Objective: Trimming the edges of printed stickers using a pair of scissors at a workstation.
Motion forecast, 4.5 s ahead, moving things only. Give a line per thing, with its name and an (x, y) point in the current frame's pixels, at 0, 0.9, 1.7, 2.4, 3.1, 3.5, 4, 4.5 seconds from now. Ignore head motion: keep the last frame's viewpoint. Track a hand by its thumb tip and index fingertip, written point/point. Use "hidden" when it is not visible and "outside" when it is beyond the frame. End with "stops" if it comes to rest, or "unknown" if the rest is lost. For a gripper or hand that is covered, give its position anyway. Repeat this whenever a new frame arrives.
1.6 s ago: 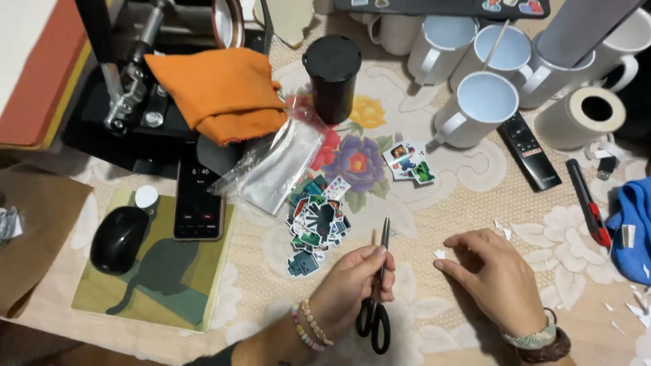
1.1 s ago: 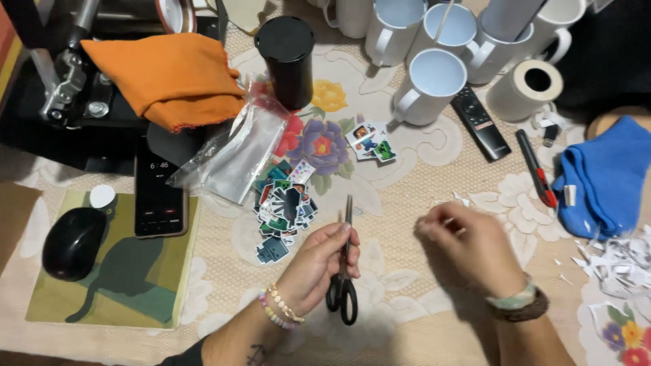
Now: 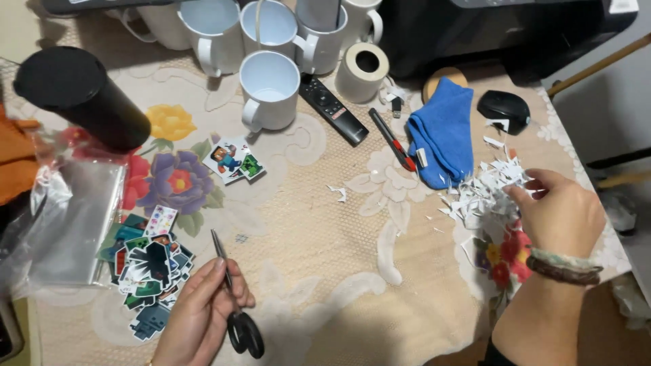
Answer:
black-handled scissors: (233, 300) (236, 299) (236, 297) (278, 275) (307, 236) (307, 237) (335, 182) (372, 178)
Minecraft Steve sticker: (226, 158) (226, 158) (226, 158) (226, 158) (231, 156) (209, 143) (277, 205) (307, 173)
thin white paper scrap: (339, 192) (354, 187) hidden hidden hidden hidden hidden hidden
left hand: (222, 261)/(238, 271) (224, 261)/(238, 272) (225, 262)/(240, 271) (269, 233)/(272, 238) (227, 159)/(215, 154) (201, 140)/(202, 123) (272, 215)/(273, 203) (309, 191)/(313, 221)
right hand: (508, 186)/(527, 176) (364, 196)/(362, 192) (408, 181)/(425, 179) (291, 296)/(265, 262) (288, 258)/(295, 245) (285, 261)/(292, 247) (293, 216)/(320, 204) (320, 197)/(348, 192)

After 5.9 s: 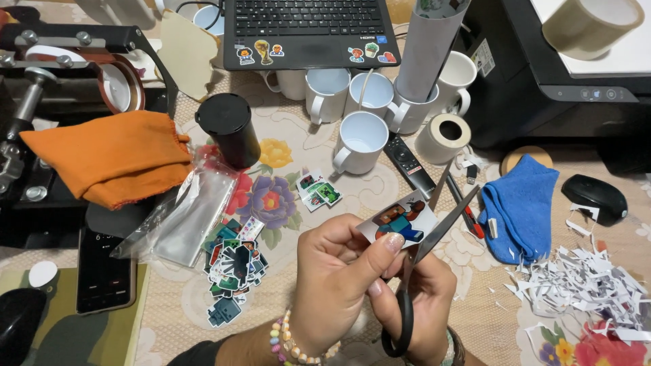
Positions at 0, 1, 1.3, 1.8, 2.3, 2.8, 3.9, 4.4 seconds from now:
black-handled scissors: (415, 260) (411, 258) (411, 261) (408, 262) (407, 264) (402, 285) (392, 289) (392, 289)
Minecraft Steve sticker: (400, 222) (398, 216) (397, 220) (394, 224) (386, 233) (389, 254) (384, 266) (385, 267)
left hand: (397, 241)/(384, 257) (399, 232)/(381, 253) (395, 236)/(368, 256) (392, 238)/(372, 252) (389, 246)/(382, 257) (379, 263)/(353, 259) (374, 275)/(354, 271) (372, 278)/(356, 273)
right hand: (373, 280)/(388, 281) (374, 274)/(388, 282) (374, 279)/(387, 285) (373, 281)/(387, 283) (370, 288)/(388, 290) (370, 314)/(388, 308) (369, 332)/(394, 330) (370, 331)/(395, 328)

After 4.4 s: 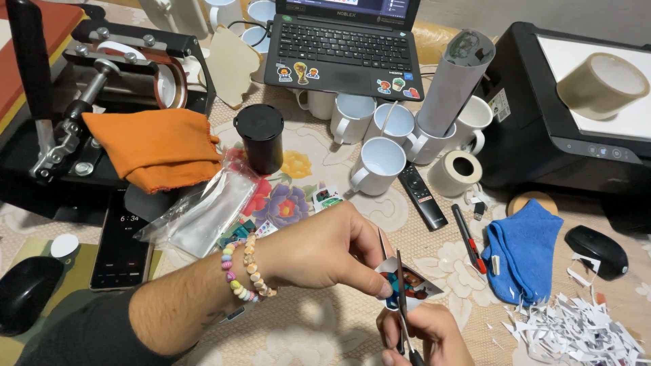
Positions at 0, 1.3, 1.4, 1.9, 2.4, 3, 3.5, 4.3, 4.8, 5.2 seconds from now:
black-handled scissors: (402, 310) (404, 308) (404, 308) (403, 307) (403, 312) (402, 312) (399, 314) (411, 303) stops
Minecraft Steve sticker: (406, 283) (394, 284) (390, 285) (390, 287) (392, 293) (391, 293) (385, 298) (395, 296) (397, 300) (395, 305)
left hand: (388, 294)/(373, 287) (387, 294)/(369, 301) (389, 292)/(380, 305) (391, 300)/(384, 312) (386, 305)/(374, 306) (390, 272)/(389, 273) (392, 276)/(387, 284) (389, 281)/(377, 285) (389, 283)/(383, 289) (388, 289)/(379, 289)
right hand: (377, 348)/(400, 350) (376, 339)/(392, 340) (375, 337)/(389, 337) (369, 337)/(389, 295) (373, 341)/(379, 305) (375, 339)/(381, 322) (370, 342)/(370, 321) (375, 332)/(372, 300) (376, 335)/(401, 304) (377, 337)/(379, 323)

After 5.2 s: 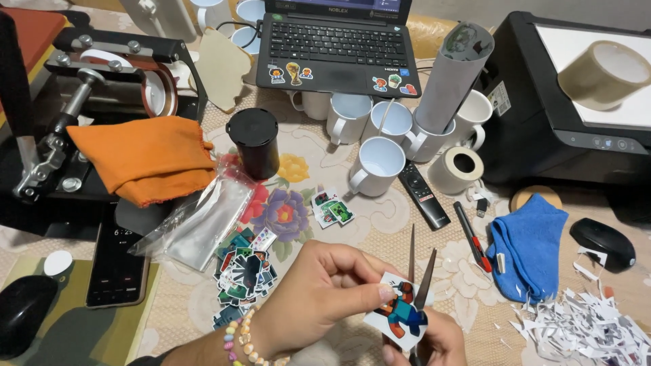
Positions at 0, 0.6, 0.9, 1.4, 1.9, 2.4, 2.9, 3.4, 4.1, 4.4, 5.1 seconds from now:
black-handled scissors: (418, 307) (418, 311) (418, 312) (419, 308) (417, 310) (415, 311) (441, 322) (454, 299) (421, 310) stops
Minecraft Steve sticker: (400, 310) (397, 318) (397, 319) (400, 321) (398, 321) (393, 324) (390, 326) (391, 315) (402, 277) stops
left hand: (392, 294)/(382, 295) (392, 301)/(383, 302) (393, 300)/(384, 303) (392, 305)/(381, 306) (392, 306)/(386, 306) (391, 307)/(385, 303) (394, 308)/(388, 307) (403, 317)/(399, 300) (406, 271)/(385, 293) (404, 274)/(384, 296) (403, 276)/(389, 292)
right hand: (382, 341)/(383, 326) (381, 349)/(390, 323) (389, 346)/(390, 338) (381, 347)/(395, 322) (380, 344)/(397, 311) (391, 362)/(383, 303) (401, 358)/(421, 361) (405, 314)/(434, 324) (383, 326)/(397, 329) stops

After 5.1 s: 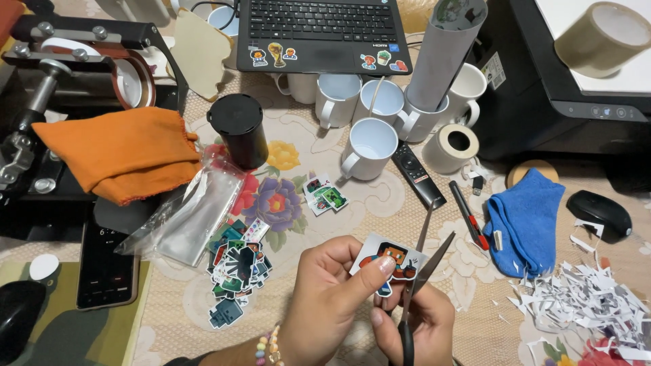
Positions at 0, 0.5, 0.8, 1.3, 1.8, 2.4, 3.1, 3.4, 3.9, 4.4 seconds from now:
black-handled scissors: (410, 293) (411, 293) (413, 294) (413, 295) (415, 301) (409, 320) (401, 318) (401, 316) (406, 311) (415, 301)
Minecraft Steve sticker: (388, 264) (388, 265) (386, 265) (388, 268) (385, 272) (380, 286) (377, 289) (376, 289) (375, 289) (391, 313)
left hand: (393, 263)/(379, 280) (396, 266)/(374, 282) (392, 266)/(375, 281) (393, 269)/(377, 284) (394, 275)/(386, 288) (390, 288)/(377, 295) (387, 295)/(373, 300) (387, 295)/(373, 300) (386, 293)/(381, 292) (399, 320)/(383, 314)
right hand: (373, 310)/(389, 312) (375, 313)/(391, 314) (376, 314)/(379, 289) (376, 315)/(379, 284) (382, 324)/(383, 305) (377, 353)/(406, 350) (374, 356)/(403, 356) (375, 353)/(404, 352) (379, 348)/(402, 345) (385, 342)/(382, 298)

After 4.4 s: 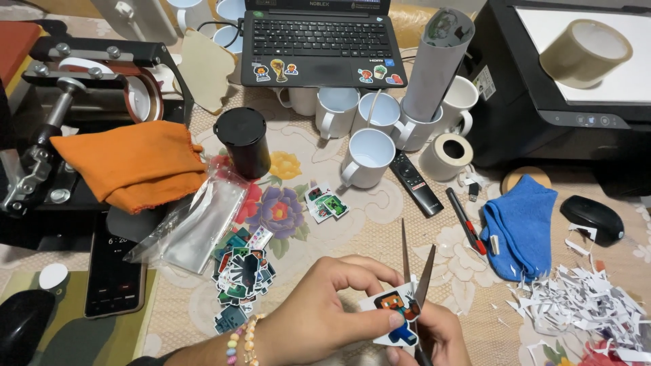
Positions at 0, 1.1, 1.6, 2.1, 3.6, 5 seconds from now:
Minecraft Steve sticker: (393, 314) (390, 303) (385, 287) (383, 270) (399, 266) (408, 274)
left hand: (400, 320)/(385, 315) (391, 304)/(388, 304) (383, 283)/(355, 294) (393, 271)/(392, 265) (399, 286)/(394, 287) (399, 286)/(398, 282)
right hand: (388, 346)/(383, 302) (386, 337)/(384, 295) (385, 337)/(408, 350) (383, 330)/(406, 341) (386, 335)/(408, 340) (378, 347)/(403, 345)

